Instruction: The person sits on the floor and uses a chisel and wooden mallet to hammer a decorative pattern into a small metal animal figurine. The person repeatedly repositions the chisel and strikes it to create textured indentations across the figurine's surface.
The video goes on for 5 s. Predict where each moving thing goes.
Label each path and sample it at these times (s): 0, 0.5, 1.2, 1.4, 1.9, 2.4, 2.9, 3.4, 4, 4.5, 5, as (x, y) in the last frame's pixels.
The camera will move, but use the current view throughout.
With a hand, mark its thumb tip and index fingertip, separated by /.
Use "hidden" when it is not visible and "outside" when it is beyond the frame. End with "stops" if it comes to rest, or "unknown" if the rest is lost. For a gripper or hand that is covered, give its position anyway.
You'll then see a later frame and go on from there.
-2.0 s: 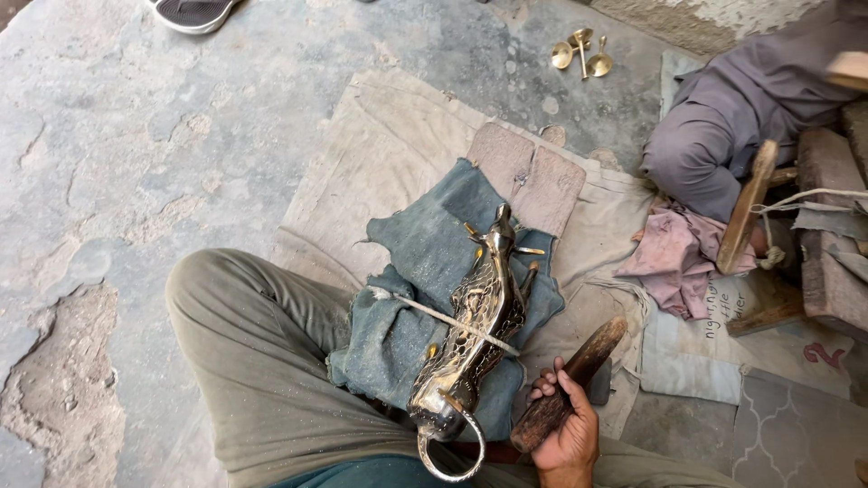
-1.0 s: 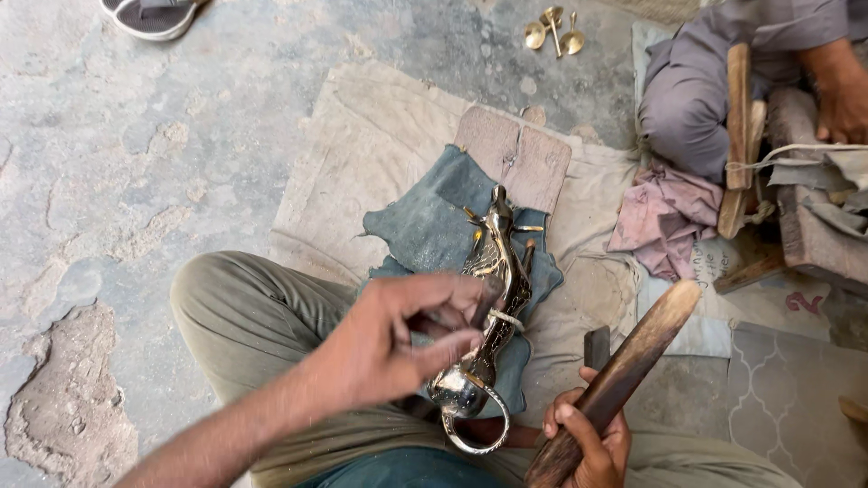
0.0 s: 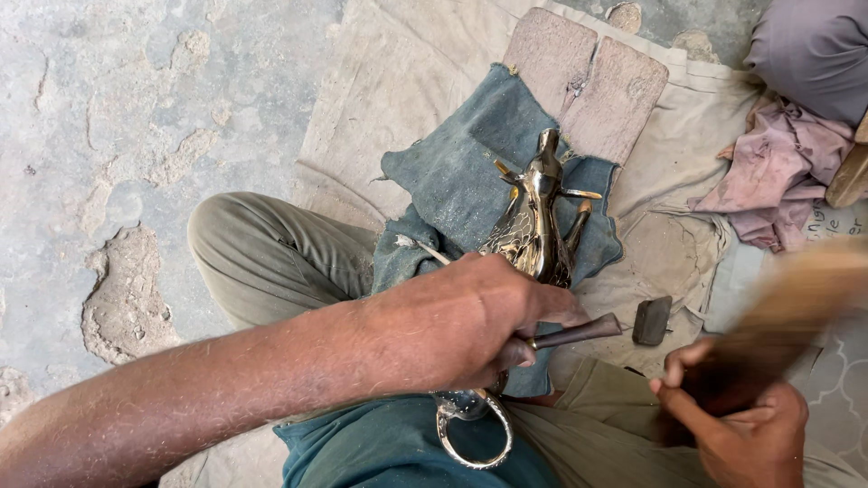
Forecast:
wooden mallet stick: (766, 339) (787, 313) (764, 380) (753, 440) (653, 430) (695, 430) (667, 413) (726, 405) (776, 403) (735, 406) outside
small metal chisel: (572, 333) (549, 308) (589, 362) (588, 368) (587, 388) (593, 373) (595, 369) (598, 361) (593, 359) (587, 350) (576, 326)
left hand: (525, 353)/(584, 319) (514, 345)/(557, 291) (541, 380)/(607, 344) (552, 395)/(609, 359) (574, 408)/(598, 382) (575, 409)/(604, 364) (566, 377)/(603, 354) (554, 358)/(595, 348) (530, 352)/(595, 347) (527, 361)/(602, 340) (528, 361)/(587, 314)
right hand: (669, 391)/(682, 360) (694, 369)/(715, 342) (684, 397)/(710, 364) (665, 440)/(701, 409) (599, 465)/(614, 465) (614, 458)/(634, 451) (609, 463)/(627, 444) (619, 439)/(641, 423) (648, 436)/(672, 414) (719, 436)/(755, 408) (783, 428)/(820, 379)

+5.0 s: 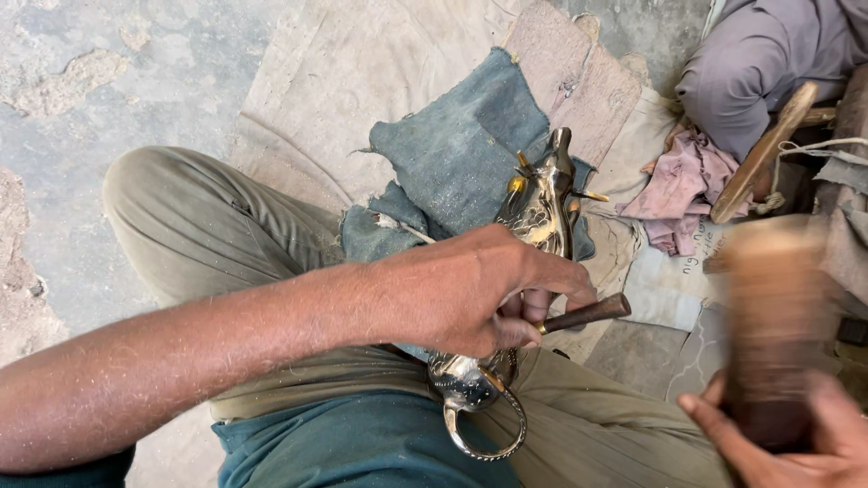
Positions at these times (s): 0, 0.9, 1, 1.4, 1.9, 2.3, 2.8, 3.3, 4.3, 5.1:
wooden mallet stick: (773, 332) (830, 240) (744, 292) (775, 193) (681, 256) (687, 255) (673, 241) (730, 165) (687, 247) (702, 229)
small metal chisel: (583, 314) (558, 280) (557, 278) (550, 271) (544, 268) (541, 264) (533, 261) (525, 263) (519, 276) (510, 284)
left hand: (534, 346)/(594, 304) (528, 328)/(563, 277) (526, 325)/(559, 276) (522, 323)/(548, 273) (522, 320)/(543, 272) (517, 318)/(540, 270) (515, 316)/(535, 268) (512, 313)/(531, 264) (502, 325)/(520, 267) (496, 332)/(512, 275)
right hand: (699, 397)/(730, 359) (737, 357)/(773, 327) (741, 352)/(766, 321) (741, 346)/(719, 268) (722, 333)/(694, 258) (732, 294)/(722, 234) (722, 317)/(701, 253) (714, 289)/(717, 220) (715, 288)/(718, 213) (700, 312)/(685, 216)

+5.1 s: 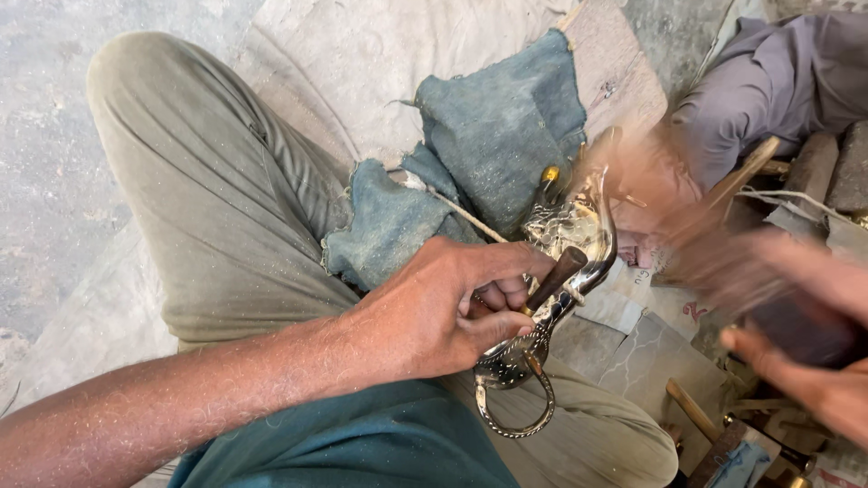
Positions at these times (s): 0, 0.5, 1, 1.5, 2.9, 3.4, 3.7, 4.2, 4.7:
wooden mallet stick: (726, 258) (698, 286) (723, 261) (775, 218) (691, 292) (625, 333) (595, 326) (670, 323) (667, 321)
small metal chisel: (553, 281) (549, 290) (543, 295) (542, 301) (522, 317) (512, 320) (506, 322) (497, 325) (482, 330)
left hand: (530, 328)/(556, 272) (526, 335)/(553, 281) (520, 341)/(543, 288) (517, 344)/(539, 289) (500, 357)/(515, 312) (498, 359)/(511, 318) (488, 360)/(505, 325) (489, 358)/(508, 319) (486, 359)/(496, 327)
right hand: (707, 335)/(710, 243) (721, 356)/(708, 268) (719, 353)/(716, 268) (714, 344)/(735, 246) (697, 372)/(690, 281) (697, 384)/(702, 287) (703, 379)/(690, 279) (730, 395)/(720, 286) (751, 424)/(701, 295)

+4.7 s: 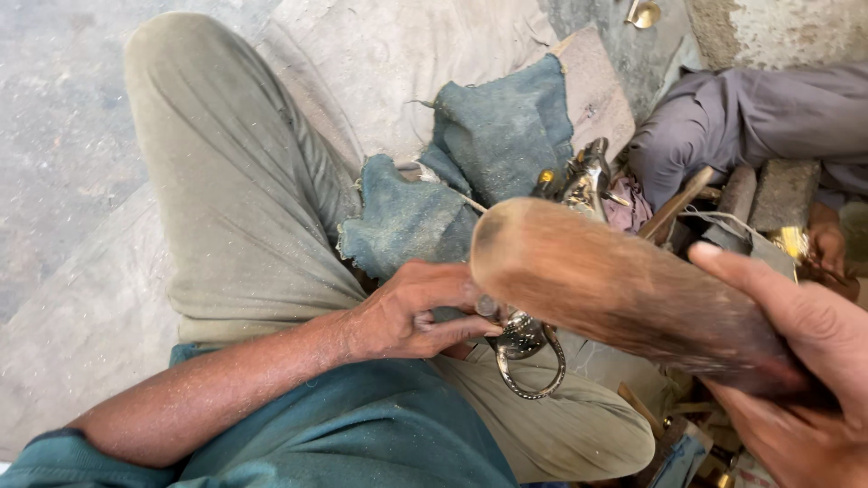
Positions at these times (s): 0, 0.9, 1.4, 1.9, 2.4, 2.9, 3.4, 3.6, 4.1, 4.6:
wooden mallet stick: (644, 298) (631, 301) (647, 271) (623, 307) (689, 286) (685, 291) (543, 344) (543, 336) (595, 342) (566, 314)
small metal chisel: (487, 308) (473, 309) (477, 307) (474, 305) (465, 308) (430, 192) (577, 290) (575, 295) (567, 290) (562, 304)
left hand: (489, 335)/(501, 305) (481, 333)/(494, 304) (482, 336)/(491, 308) (482, 331)/(495, 305) (471, 330)/(483, 307) (446, 233)/(446, 207) (553, 317)/(586, 285) (550, 319)/(581, 289) (540, 317)/(571, 283) (536, 326)/(562, 295)
right hand: (710, 383)/(675, 272) (698, 353)/(685, 265) (704, 368)/(674, 275) (693, 357)/(692, 257) (709, 362)/(691, 252) (608, 339)/(637, 314) (495, 370)/(517, 330) (497, 368)/(518, 328) (529, 365)/(554, 343) (520, 361)/(530, 332)

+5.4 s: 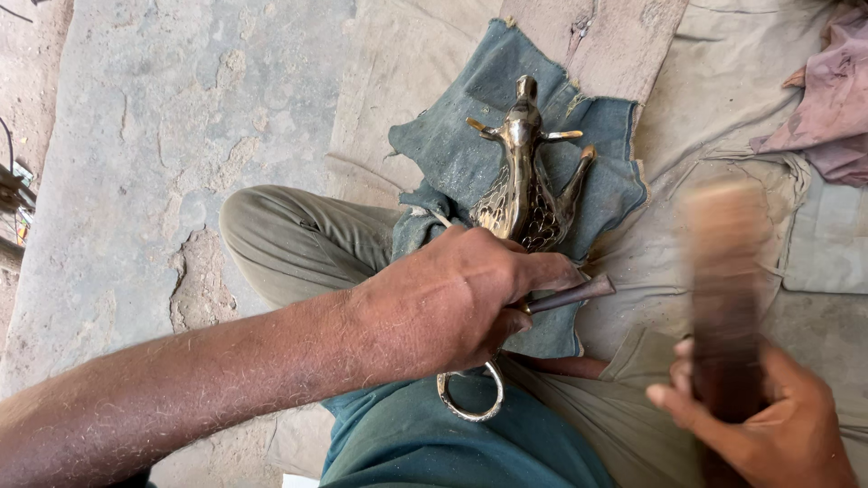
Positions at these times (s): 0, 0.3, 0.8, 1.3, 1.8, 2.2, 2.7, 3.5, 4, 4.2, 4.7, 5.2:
wooden mallet stick: (726, 319) (735, 341) (791, 363) (793, 350) (753, 350) (771, 370) (773, 381) (647, 387) (675, 351) (680, 346) (828, 297) (785, 251)
small metal chisel: (570, 296) (571, 309) (571, 306) (571, 312) (573, 322) (570, 326) (569, 336) (566, 349) (463, 212) (450, 208) (517, 269) (517, 290)
left hand: (525, 328)/(576, 275) (528, 332)/(591, 284) (527, 331)/(587, 284) (527, 338)/(596, 291) (527, 344)/(601, 297) (520, 338)/(584, 298) (511, 348)/(574, 312) (515, 347)/(581, 324) (461, 264)/(475, 212) (453, 260)/(464, 210) (493, 316)/(522, 260) (492, 325)/(538, 266)
right hand: (673, 408)/(690, 368) (671, 428)/(687, 391) (681, 416)/(703, 390) (679, 422)/(703, 393) (663, 424)/(688, 399) (654, 421)/(670, 394) (663, 436)/(686, 412) (634, 430)/(655, 406) (644, 359)/(651, 337) (652, 354)/(657, 329) (688, 352)/(748, 287) (821, 355)/(822, 303)

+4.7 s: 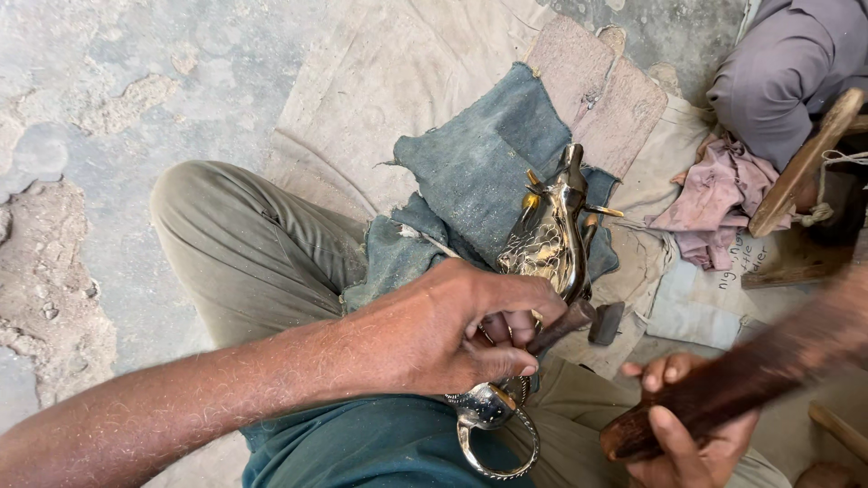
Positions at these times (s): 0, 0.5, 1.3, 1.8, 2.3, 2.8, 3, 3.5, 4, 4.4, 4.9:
wooden mallet stick: (746, 373) (694, 322) (760, 399) (740, 362) (719, 341) (615, 439) (564, 430) (609, 444) (612, 434) (610, 437) (581, 406)
small metal chisel: (559, 328) (568, 352) (586, 346) (586, 358) (613, 356) (576, 394) (568, 404) (561, 398) (562, 388) stops
left hand: (530, 370)/(564, 319) (539, 383)/(588, 332) (545, 380)/(595, 337) (541, 382)/(595, 344) (564, 384)/(630, 354) (557, 400)/(597, 386) (538, 390)/(598, 396) (532, 388)/(576, 390) (531, 387)/(554, 379) (513, 394)/(566, 372) (526, 411)/(583, 383)
right hand: (640, 399)/(688, 353) (705, 402)/(714, 366) (697, 403)/(729, 374) (654, 407)/(666, 370) (621, 401)/(642, 372) (519, 467)/(550, 447) (503, 466)/(536, 449) (515, 469)/(536, 450) (523, 466)/(552, 445) (527, 462)/(555, 438) (538, 458)/(558, 426)

